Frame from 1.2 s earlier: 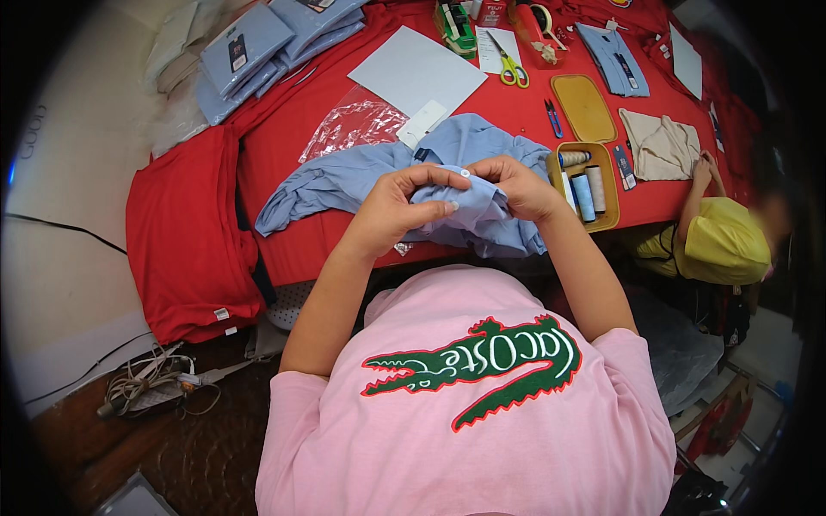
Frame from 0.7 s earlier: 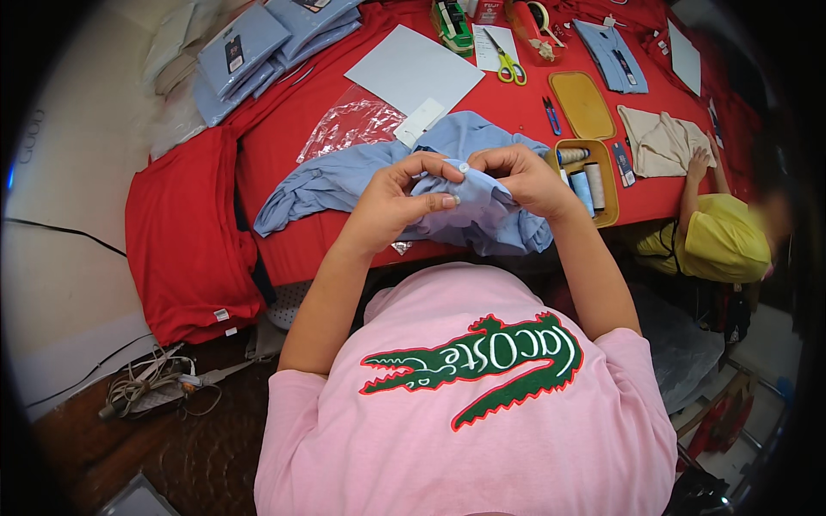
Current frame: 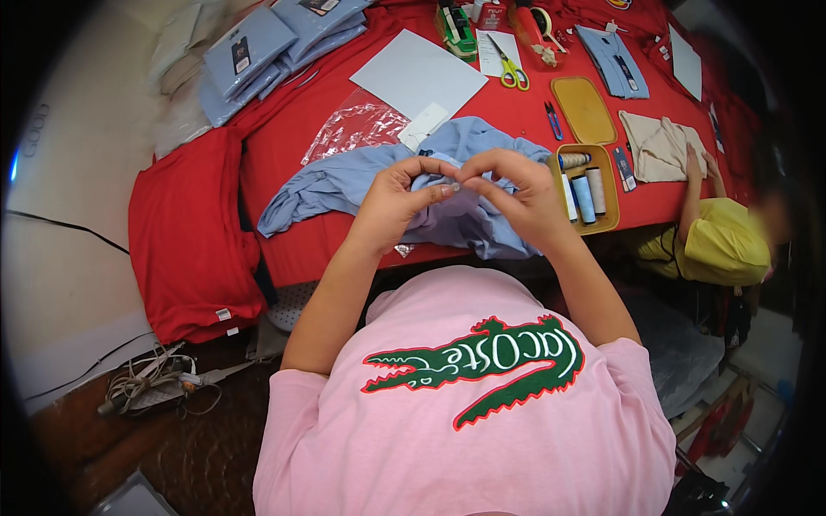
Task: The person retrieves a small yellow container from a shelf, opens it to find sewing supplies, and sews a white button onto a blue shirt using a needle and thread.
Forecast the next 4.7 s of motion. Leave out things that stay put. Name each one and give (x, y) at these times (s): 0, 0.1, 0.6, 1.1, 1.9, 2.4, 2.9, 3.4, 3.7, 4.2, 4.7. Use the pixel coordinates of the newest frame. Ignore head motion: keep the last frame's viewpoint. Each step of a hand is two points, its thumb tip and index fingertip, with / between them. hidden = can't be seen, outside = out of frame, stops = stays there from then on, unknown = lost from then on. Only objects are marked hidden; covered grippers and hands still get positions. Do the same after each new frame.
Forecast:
light blue shirt: (426, 178) (429, 179) (426, 177) (433, 183) (417, 177) (420, 180) (421, 170) (422, 173) (429, 171) (426, 177) (409, 179)
sewing needle with thread: (458, 181) (483, 157) (461, 177) (772, 263) (441, 169) (440, 172) hidden hidden hidden (458, 143) (461, 161)
small white button: (456, 186) (450, 185) hidden hidden (437, 172) (444, 179) (451, 186) (458, 193) (458, 206) hidden hidden
left hand: (452, 191)/(452, 174) (448, 191)/(450, 172) (451, 191)/(452, 172) (436, 178)/(430, 153) (436, 183)/(433, 155) (442, 188)/(442, 161) (449, 218)/(447, 197) (439, 218)/(445, 205) (438, 214)/(437, 211) (416, 220)/(419, 223) (426, 187)/(440, 199)
right hand: (472, 187)/(471, 178) (518, 158)/(512, 150) (481, 177)/(476, 174) unknown

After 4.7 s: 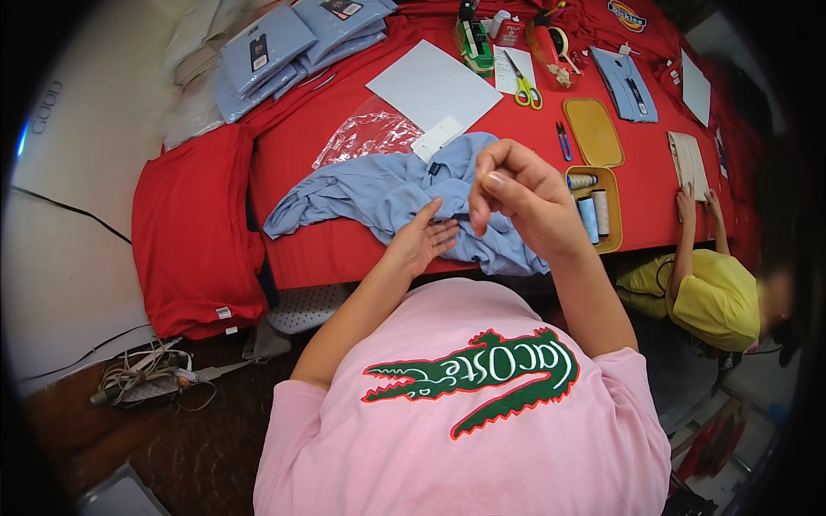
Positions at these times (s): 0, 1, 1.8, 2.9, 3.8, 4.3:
sewing needle with thread: (481, 181) (454, 210) (464, 218) stops
left hand: (436, 200)/(449, 213) (428, 218)/(436, 205) (440, 222)/(442, 209) (440, 215)/(447, 206) stops
right hand: (495, 175)/(486, 178) (466, 212)/(465, 207) (479, 224)/(483, 217) (483, 216)/(480, 207) (480, 214)/(476, 207) (477, 223)/(475, 213)

